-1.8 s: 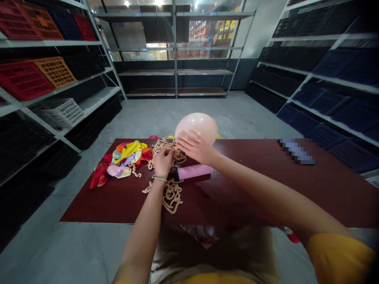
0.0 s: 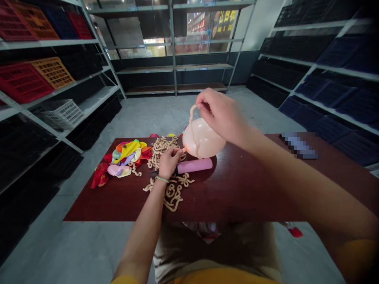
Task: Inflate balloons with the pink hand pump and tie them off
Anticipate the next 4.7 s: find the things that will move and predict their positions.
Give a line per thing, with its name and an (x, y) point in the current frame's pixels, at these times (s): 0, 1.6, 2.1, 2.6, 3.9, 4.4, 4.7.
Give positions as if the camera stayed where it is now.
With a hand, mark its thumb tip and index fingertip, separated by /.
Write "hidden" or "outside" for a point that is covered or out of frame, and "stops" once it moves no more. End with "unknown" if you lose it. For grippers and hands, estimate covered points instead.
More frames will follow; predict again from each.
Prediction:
peach inflated balloon: (204, 138) (182, 120) (184, 127) (189, 134) (207, 137) (204, 142) (201, 137)
beige string piece: (192, 124) (182, 144) (181, 142) (187, 141) (186, 152) (182, 151) (181, 152)
left hand: (182, 151)/(182, 152) (172, 145)/(174, 146) (171, 145)/(172, 147) (177, 150)/(178, 146) (190, 158)/(192, 162) (179, 148)/(182, 160) (179, 149)/(181, 160)
right hand: (200, 104)/(197, 106) (188, 145)/(185, 145) unknown

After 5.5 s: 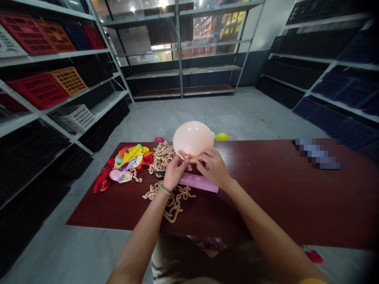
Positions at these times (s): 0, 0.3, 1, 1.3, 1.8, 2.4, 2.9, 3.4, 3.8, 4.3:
peach inflated balloon: (193, 140) (197, 141) (195, 141) (194, 142) (192, 141) (198, 142) (199, 140) (196, 140) (199, 140) (197, 117)
beige string piece: (188, 159) (190, 161) (187, 165) (186, 165) (185, 166) (189, 165) (191, 162) (190, 162) (191, 161) (195, 142)
left hand: (190, 159)/(188, 161) (193, 165)/(192, 167) (190, 166)/(188, 164) (190, 165)/(187, 164) (188, 168)/(187, 167) (190, 168)/(189, 166) (189, 162)/(188, 165) (188, 162)/(188, 166) (189, 161)/(188, 163) (197, 149)/(194, 142)
right hand: (198, 160)/(197, 163) (202, 162)/(196, 161) (197, 166)/(198, 169) (197, 168)/(197, 171) (199, 167)/(193, 167) (200, 166)/(199, 169) (202, 163)/(200, 164) (200, 163)/(200, 165) (203, 162)/(203, 165) (213, 153)/(209, 146)

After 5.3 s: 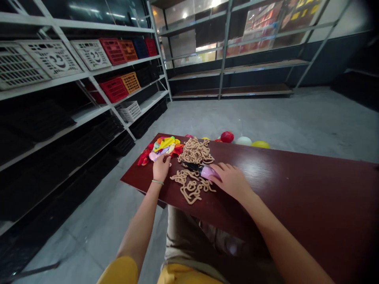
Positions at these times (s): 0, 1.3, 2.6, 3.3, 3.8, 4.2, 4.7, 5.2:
pink hand pump: (205, 171) (210, 170) (232, 154) (233, 154) (227, 157) (219, 163) stops
pale yellow balloon: (169, 150) (174, 148) (205, 152) (199, 146) (184, 143) (177, 142) (181, 141) (189, 145)
left hand: (170, 157)/(171, 155) (170, 145)/(170, 146) (204, 147)/(206, 147) (203, 149)/(203, 144) (193, 144)/(188, 139) (187, 141)/(181, 139) (195, 142)/(186, 141) (193, 142)/(201, 144)
right hand: (211, 176)/(211, 167) (213, 176)/(212, 164) (231, 161)/(236, 150) (232, 161)/(237, 151) (228, 164)/(232, 152) (221, 170)/(222, 157) stops

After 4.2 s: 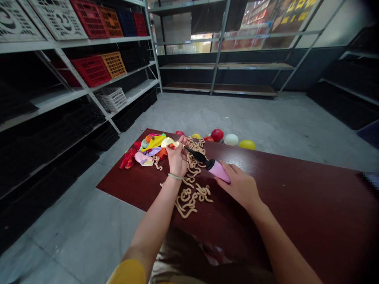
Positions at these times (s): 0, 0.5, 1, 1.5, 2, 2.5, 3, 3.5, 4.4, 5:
pink hand pump: (217, 169) (216, 169) (214, 168) (210, 170) (219, 168) (211, 169) (215, 169) (224, 169) (227, 171) (222, 170)
pale yellow balloon: (169, 143) (175, 142) (183, 147) (176, 154) (138, 143) (163, 144) (154, 140) (163, 140) (165, 144) (160, 144)
left hand: (182, 142)/(175, 140) (191, 144)/(181, 141) (189, 144)/(197, 147) (183, 146)/(189, 152) (156, 141)/(163, 147) (182, 144)/(186, 151) (178, 144)/(179, 150) (176, 139)/(176, 145) (188, 146)/(190, 151) (171, 138)/(175, 144)
right hand: (218, 177)/(219, 162) (218, 176)/(220, 161) (216, 176)/(218, 161) (213, 178)/(213, 162) (224, 174)/(227, 166) (217, 177)/(219, 167) (219, 177)/(221, 169) (228, 175)/(230, 164) (232, 176)/(234, 167) (228, 176)/(230, 167)

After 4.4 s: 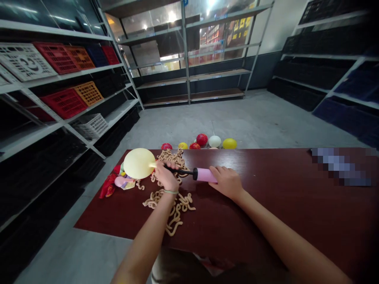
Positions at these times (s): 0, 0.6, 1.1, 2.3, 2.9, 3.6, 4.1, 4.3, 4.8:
pale yellow balloon: (139, 163) (135, 164) (144, 162) (138, 161) (120, 166) (119, 157) (143, 158) (123, 157) (153, 147)
left hand: (162, 160)/(165, 164) (145, 156)/(150, 161) (168, 154)/(172, 160) (163, 155)/(166, 160) (151, 154)/(154, 158) (150, 151)/(155, 156) (168, 153)/(174, 159) (156, 152)/(161, 157) (172, 153)/(177, 158)

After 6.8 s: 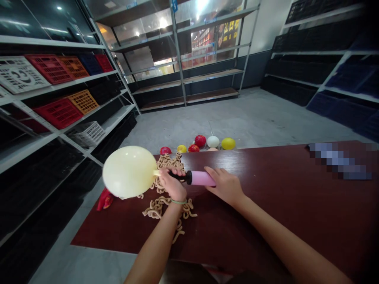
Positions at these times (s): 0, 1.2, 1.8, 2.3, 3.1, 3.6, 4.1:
pink hand pump: (199, 178) (217, 168) (210, 170) (199, 177) (198, 177) (201, 179) (209, 174)
pale yellow balloon: (130, 172) (120, 192) (124, 189) (121, 172) (122, 174) (112, 182) (128, 162)
left hand: (163, 167)/(167, 171) (152, 166)/(159, 168) (160, 165)/(166, 168) (166, 165)/(171, 170) (165, 163)/(172, 168) (149, 165)/(154, 170) (159, 161)/(159, 168)
right hand: (209, 182)/(207, 169) (227, 170)/(223, 160) (221, 172)/(216, 161) (208, 182)/(206, 170) (208, 182)/(205, 172) (213, 182)/(210, 170) (221, 176)/(217, 166)

